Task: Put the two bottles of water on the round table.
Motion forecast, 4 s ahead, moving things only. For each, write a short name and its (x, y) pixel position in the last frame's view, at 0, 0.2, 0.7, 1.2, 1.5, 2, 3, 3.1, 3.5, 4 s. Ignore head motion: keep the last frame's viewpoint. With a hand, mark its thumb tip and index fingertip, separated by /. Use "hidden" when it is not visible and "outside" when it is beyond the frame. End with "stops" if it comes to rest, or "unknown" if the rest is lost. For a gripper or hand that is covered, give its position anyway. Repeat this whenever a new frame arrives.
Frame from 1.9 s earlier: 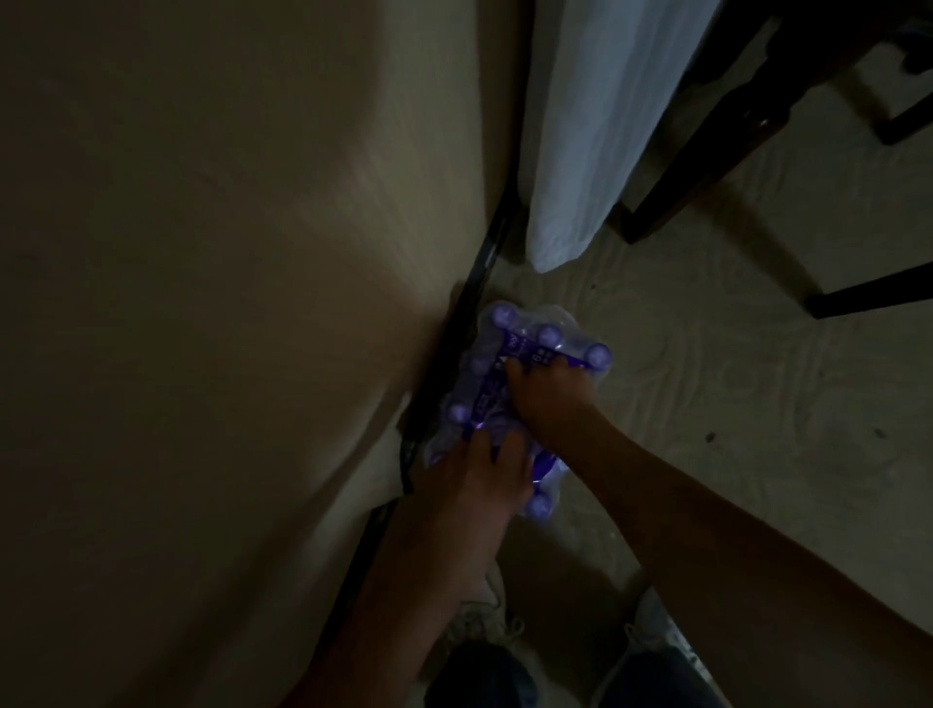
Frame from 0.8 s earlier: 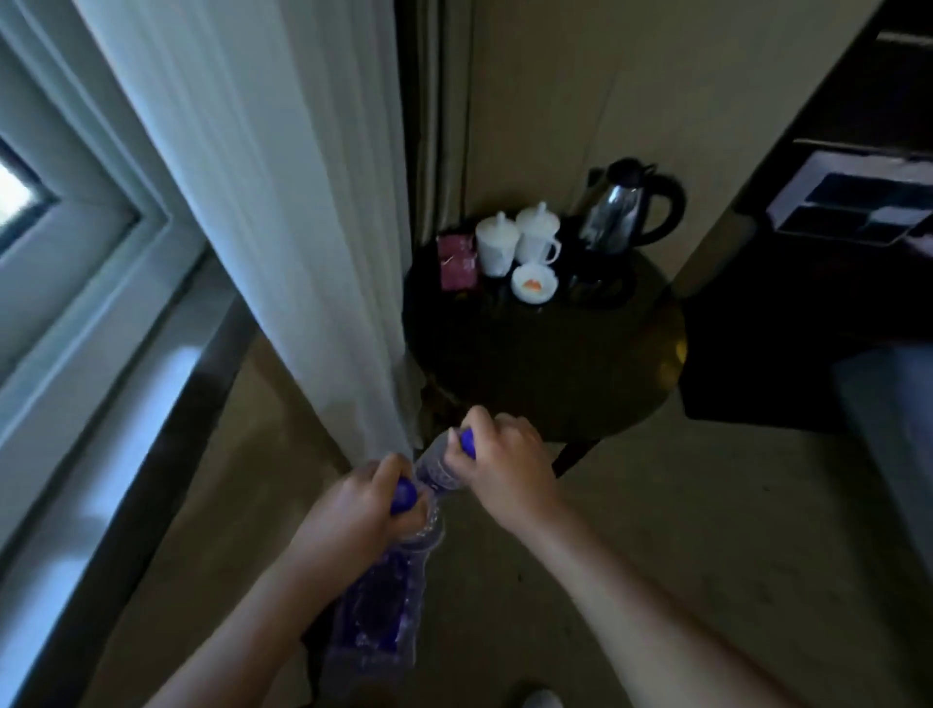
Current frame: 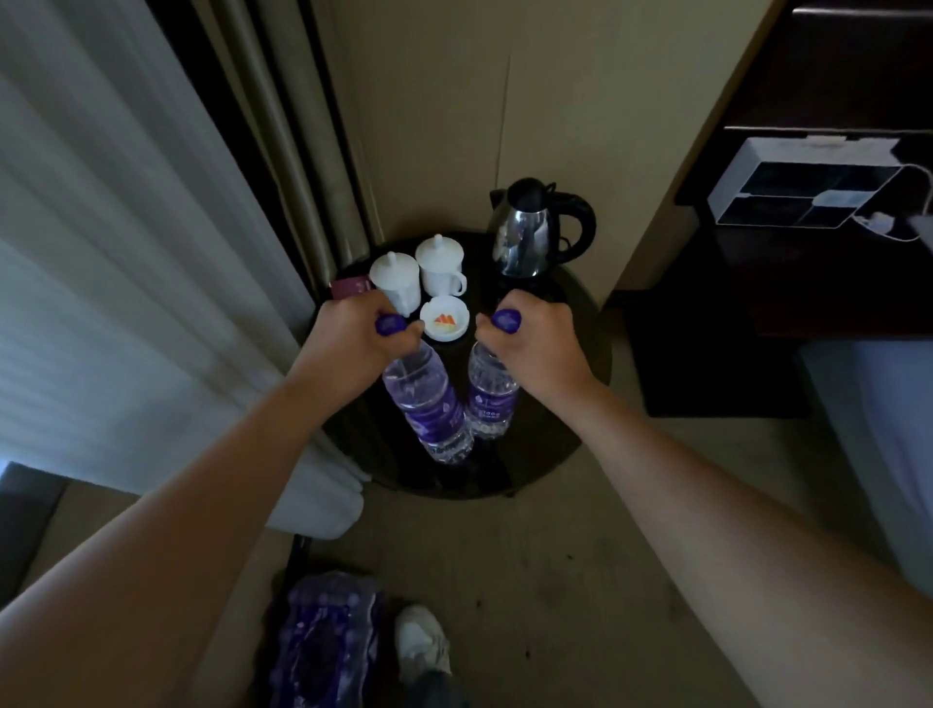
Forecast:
water bottle with purple cap and label: (424, 391) (407, 351) (411, 334) (416, 339) (418, 337) (415, 335) (336, 148) (334, 160) (345, 201) (349, 209)
water bottle with purple cap and label: (494, 380) (469, 351) (459, 330) (462, 337) (463, 331) (461, 326) (390, 117) (384, 134) (380, 179) (379, 197)
left hand: (417, 325)/(389, 335) (414, 302)/(388, 301) (429, 290)/(394, 291) (443, 311)/(430, 303) (441, 308)/(429, 303) (436, 300)/(429, 296) (345, 90)/(335, 103) (341, 104)/(332, 114) (348, 152)/(338, 174) (361, 170)/(338, 184)
right hand: (479, 316)/(502, 331) (455, 296)/(473, 305) (444, 294)/(452, 288) (439, 320)/(454, 298) (446, 324)/(450, 304) (443, 337)/(450, 306) (381, 119)/(382, 90) (377, 137)/(375, 108) (373, 182)/(361, 160) (384, 204)/(367, 184)

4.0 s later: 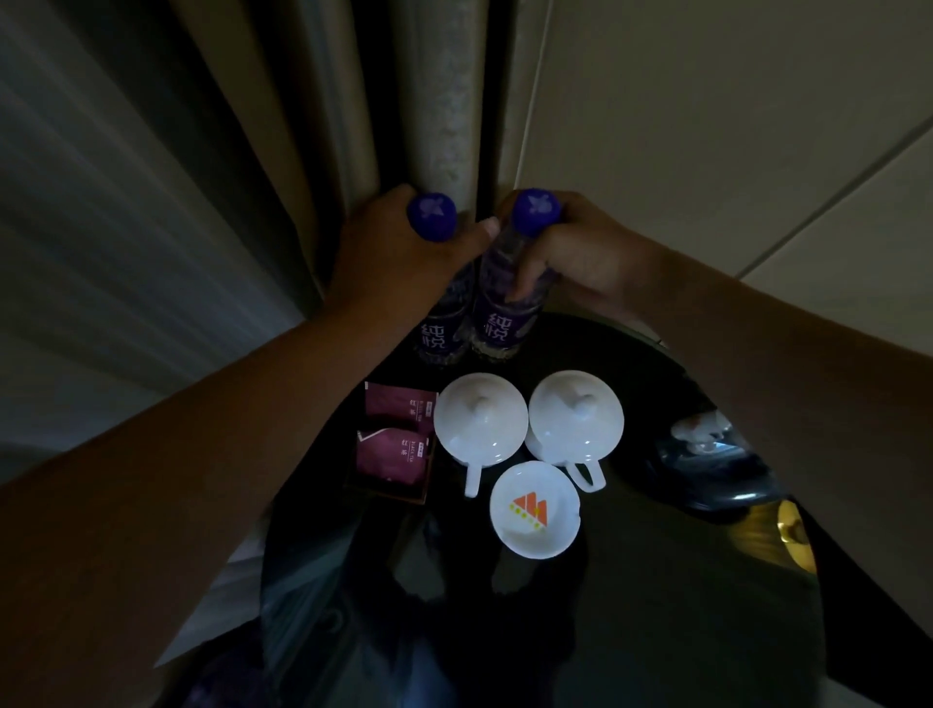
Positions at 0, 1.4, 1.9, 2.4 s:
water bottle with purple cap and label: (443, 292) (397, 312) (395, 308) (353, 299)
water bottle with purple cap and label: (512, 282) (472, 305) (469, 309) (434, 330)
left hand: (498, 222)/(441, 240) (427, 284)/(425, 245) (421, 297)/(410, 253) (385, 321)/(335, 219)
right hand: (514, 300)/(498, 257) (423, 273)/(451, 256) (421, 284)/(447, 264) (428, 248)/(485, 202)

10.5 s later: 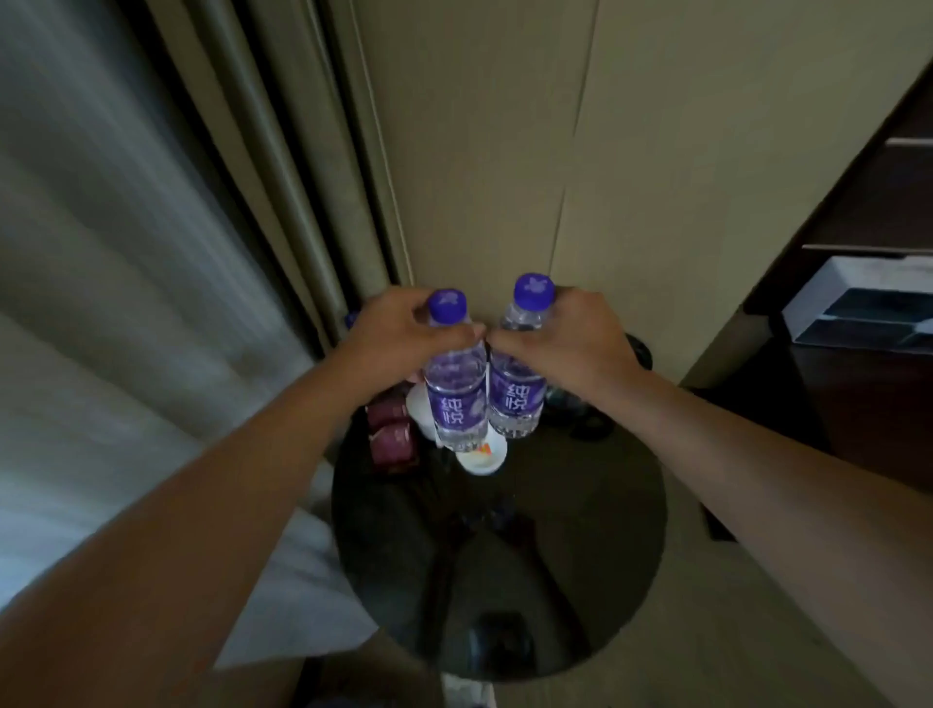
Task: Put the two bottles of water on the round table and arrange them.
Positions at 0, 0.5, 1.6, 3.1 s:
water bottle with purple cap and label: (455, 375) (432, 250) (443, 326) (448, 334)
water bottle with purple cap and label: (520, 361) (487, 251) (480, 319) (486, 329)
left hand: (481, 331)/(469, 323) (453, 227)/(443, 216) (457, 314)/(442, 302) (466, 324)/(445, 311)
right hand: (488, 334)/(518, 344) (469, 234)/(481, 221) (461, 305)/(470, 301) (470, 318)/(480, 317)

